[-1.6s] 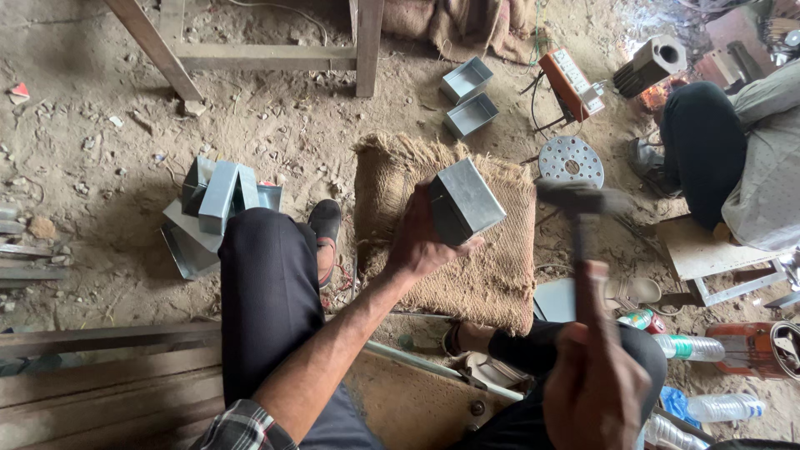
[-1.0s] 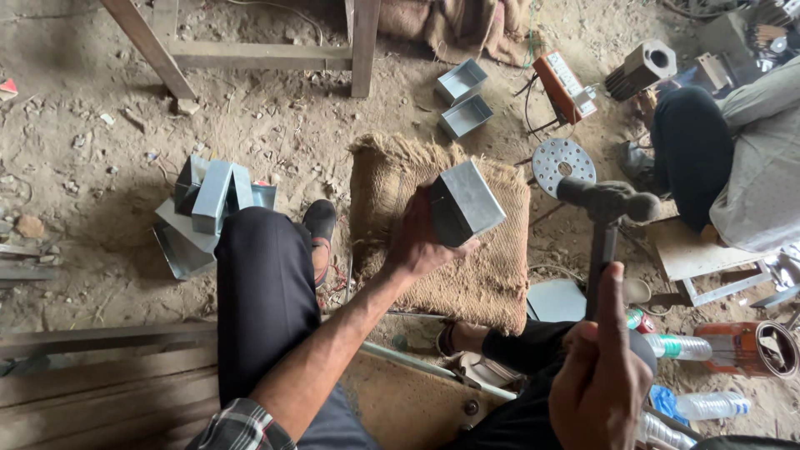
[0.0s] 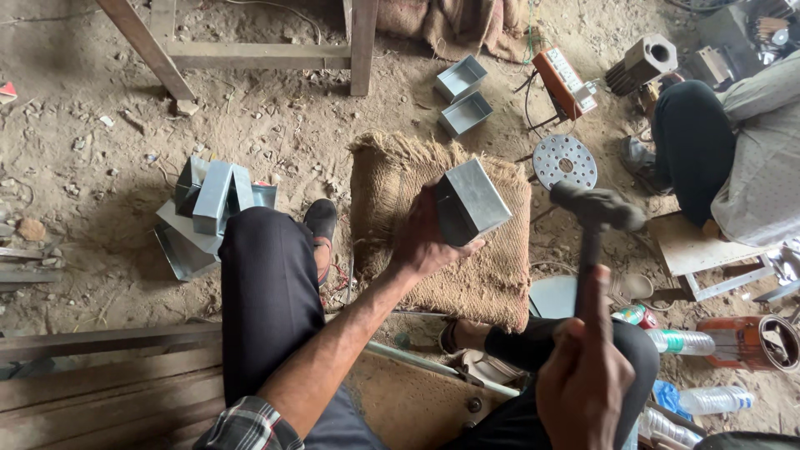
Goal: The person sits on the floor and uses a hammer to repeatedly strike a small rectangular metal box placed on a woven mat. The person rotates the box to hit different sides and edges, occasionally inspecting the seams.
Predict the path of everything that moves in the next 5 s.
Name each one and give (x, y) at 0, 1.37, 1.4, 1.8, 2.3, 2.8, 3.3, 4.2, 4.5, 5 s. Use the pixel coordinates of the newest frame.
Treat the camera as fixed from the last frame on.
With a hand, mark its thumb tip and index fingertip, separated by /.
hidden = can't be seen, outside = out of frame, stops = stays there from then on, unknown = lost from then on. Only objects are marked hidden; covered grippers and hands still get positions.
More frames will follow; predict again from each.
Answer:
ball-peen hammer: (590, 275) (557, 270) (540, 263) (522, 260) (518, 317) (484, 313) (484, 311) (609, 218) (515, 201) (515, 210)
left hand: (487, 242)/(449, 181) (486, 238)/(455, 185) (487, 238)/(455, 184) (485, 240)/(454, 180) (485, 236)/(448, 174) (463, 209)/(475, 189) (469, 209)/(482, 191) (482, 238)/(449, 189) (486, 243)/(449, 186) (489, 241)/(453, 184)
right hand: (576, 318)/(603, 265) (543, 320)/(558, 260) (533, 316)/(546, 257) (521, 305)/(531, 247) (504, 345)/(529, 306) (476, 341)/(495, 303) (475, 339)/(494, 301) (609, 260)/(623, 200) (519, 233)/(512, 171) (524, 249)/(518, 188)

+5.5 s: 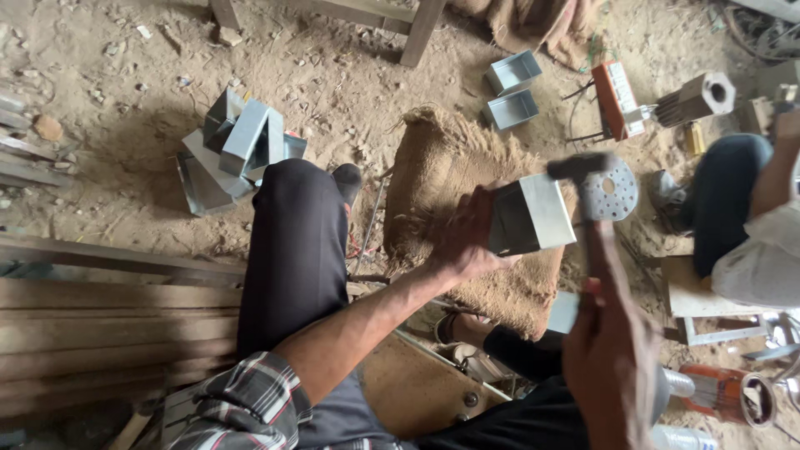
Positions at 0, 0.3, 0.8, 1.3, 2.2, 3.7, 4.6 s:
ball-peen hammer: (596, 244) (651, 260) (757, 314) (637, 306) (635, 324) (659, 311) (591, 234)
left hand: (524, 254)/(506, 184) (520, 256)/(503, 185) (520, 256)/(507, 192) (513, 248)/(502, 194) (523, 250)/(500, 184) (512, 237)/(486, 187) (524, 246)/(513, 188)
right hand: (590, 285)/(611, 226) (613, 301)/(660, 246) (661, 342)/(706, 307) (623, 350)/(653, 303) (619, 369)/(655, 316) (619, 349)/(671, 307) (584, 280)/(598, 221)

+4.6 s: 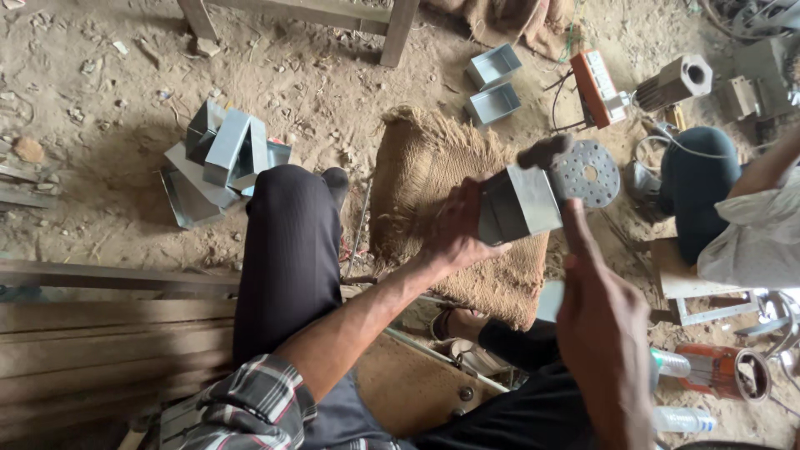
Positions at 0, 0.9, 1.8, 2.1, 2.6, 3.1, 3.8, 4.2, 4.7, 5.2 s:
rectangular sheet metal box: (518, 204) (522, 202) (455, 203) (453, 204) (454, 205) (452, 204) (452, 204) (458, 204) stops
ball-peen hammer: (571, 219) (649, 282) (550, 297) (599, 277) (584, 273) (548, 272) (552, 289) (527, 275) (521, 301) (536, 297)
left hand: (512, 237)/(497, 180) (520, 240)/(499, 169) (450, 208)/(482, 167) (447, 203)/(471, 177) (445, 203)/(469, 178) (443, 208)/(472, 176) (442, 210)/(471, 179) (443, 204)/(475, 175) (444, 206)/(479, 177) (452, 206)/(479, 178)
right hand: (568, 264)/(577, 205) (617, 312)/(671, 275) (535, 321)/(561, 285) (571, 311)/(614, 276) (554, 296)/(602, 261) (524, 309)/(566, 260) (533, 325)/(565, 283) (514, 314)/(540, 265) (502, 327)/(536, 285) (516, 327)/(547, 287)

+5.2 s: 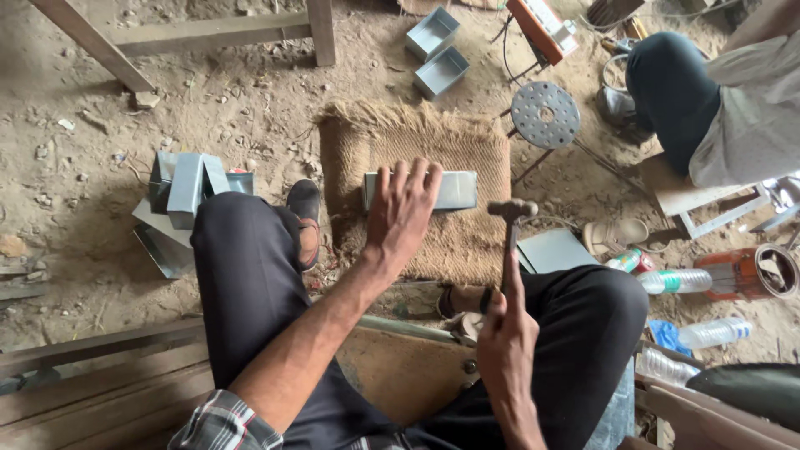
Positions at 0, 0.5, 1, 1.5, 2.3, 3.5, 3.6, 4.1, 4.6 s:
rectangular sheet metal box: (421, 191) (457, 193) (449, 180) (442, 179) (413, 227) (403, 207) (412, 204) (428, 203) (432, 197)
ball-peen hammer: (510, 262) (484, 280) (489, 281) (485, 282) (471, 274) (484, 283) (486, 283) (505, 295) (520, 285)
left hand: (414, 197)/(429, 162) (423, 179)/(425, 172) (403, 179)/(408, 154) (398, 176)/(404, 152) (409, 193)/(408, 194) (368, 160)/(354, 154) (380, 152)/(368, 148) (401, 151)/(407, 130) (399, 155)/(408, 125)
right hand: (500, 297)/(517, 250) (475, 314)/(492, 271) (477, 315)/(497, 272) (478, 318)/(494, 273) (468, 313)/(483, 271) (478, 317)/(494, 275) (480, 317)/(495, 276) (494, 320)/(513, 290) (504, 313)/(531, 282)

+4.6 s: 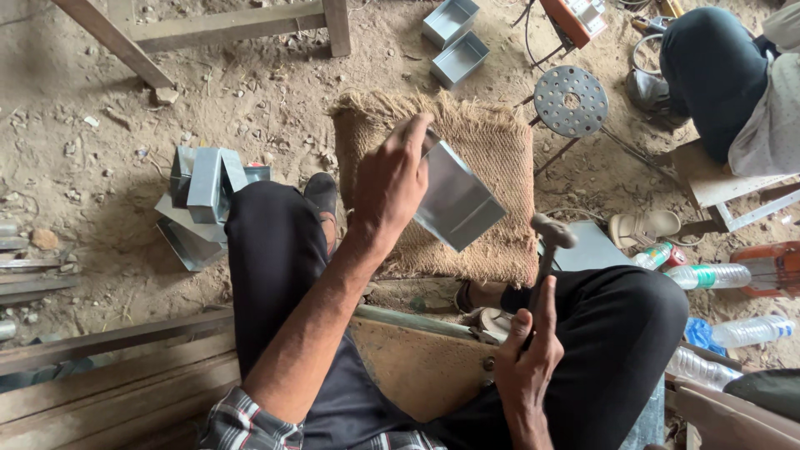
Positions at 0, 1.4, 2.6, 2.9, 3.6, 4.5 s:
rectangular sheet metal box: (448, 191) (436, 195) (430, 194) stops
ball-peen hammer: (541, 281) (562, 295) (532, 270) (552, 269) (511, 273) (502, 279)
left hand: (413, 149)/(422, 117) (443, 193)/(456, 178) (433, 179)/(451, 168) stops
right hand: (523, 310)/(552, 279) (540, 315)/(560, 302) (524, 301)/(537, 245) (539, 295)/(558, 249) (510, 297)/(520, 251) (507, 310)/(517, 267)

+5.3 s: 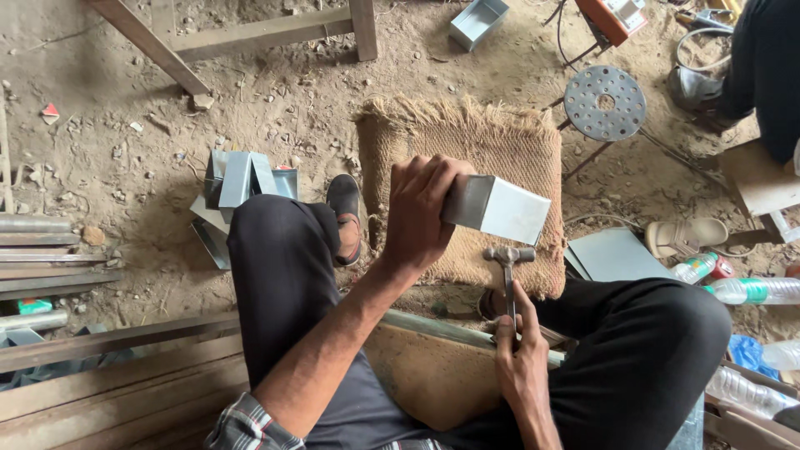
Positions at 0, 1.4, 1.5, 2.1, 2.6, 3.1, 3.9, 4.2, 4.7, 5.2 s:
rectangular sheet metal box: (492, 207) (451, 187) (449, 193) (441, 219) (444, 218) (471, 183) (476, 194) (483, 196) (482, 200) (465, 244)
ball-peen hammer: (510, 297) (509, 299) (513, 298) (560, 299) (538, 322) (521, 316) (520, 311) (580, 305) (585, 300) (555, 331)
left hand: (464, 186)/(465, 175) (475, 213)/(476, 154) (486, 226)/(478, 157) (466, 265)/(482, 189) (474, 260)/(480, 182) (501, 235)/(453, 134) (504, 245)/(459, 152) (503, 247)/(450, 151) (502, 247)/(458, 156) (480, 243)/(472, 191)
right hand: (504, 315)/(518, 280) (499, 313)/(514, 290) (506, 310)/(514, 293) (556, 319)/(555, 301) (527, 328)/(512, 331) (514, 322)/(499, 326) (517, 316)/(501, 324) (568, 314)/(555, 317) (574, 301)/(555, 307) (547, 339)/(533, 338)

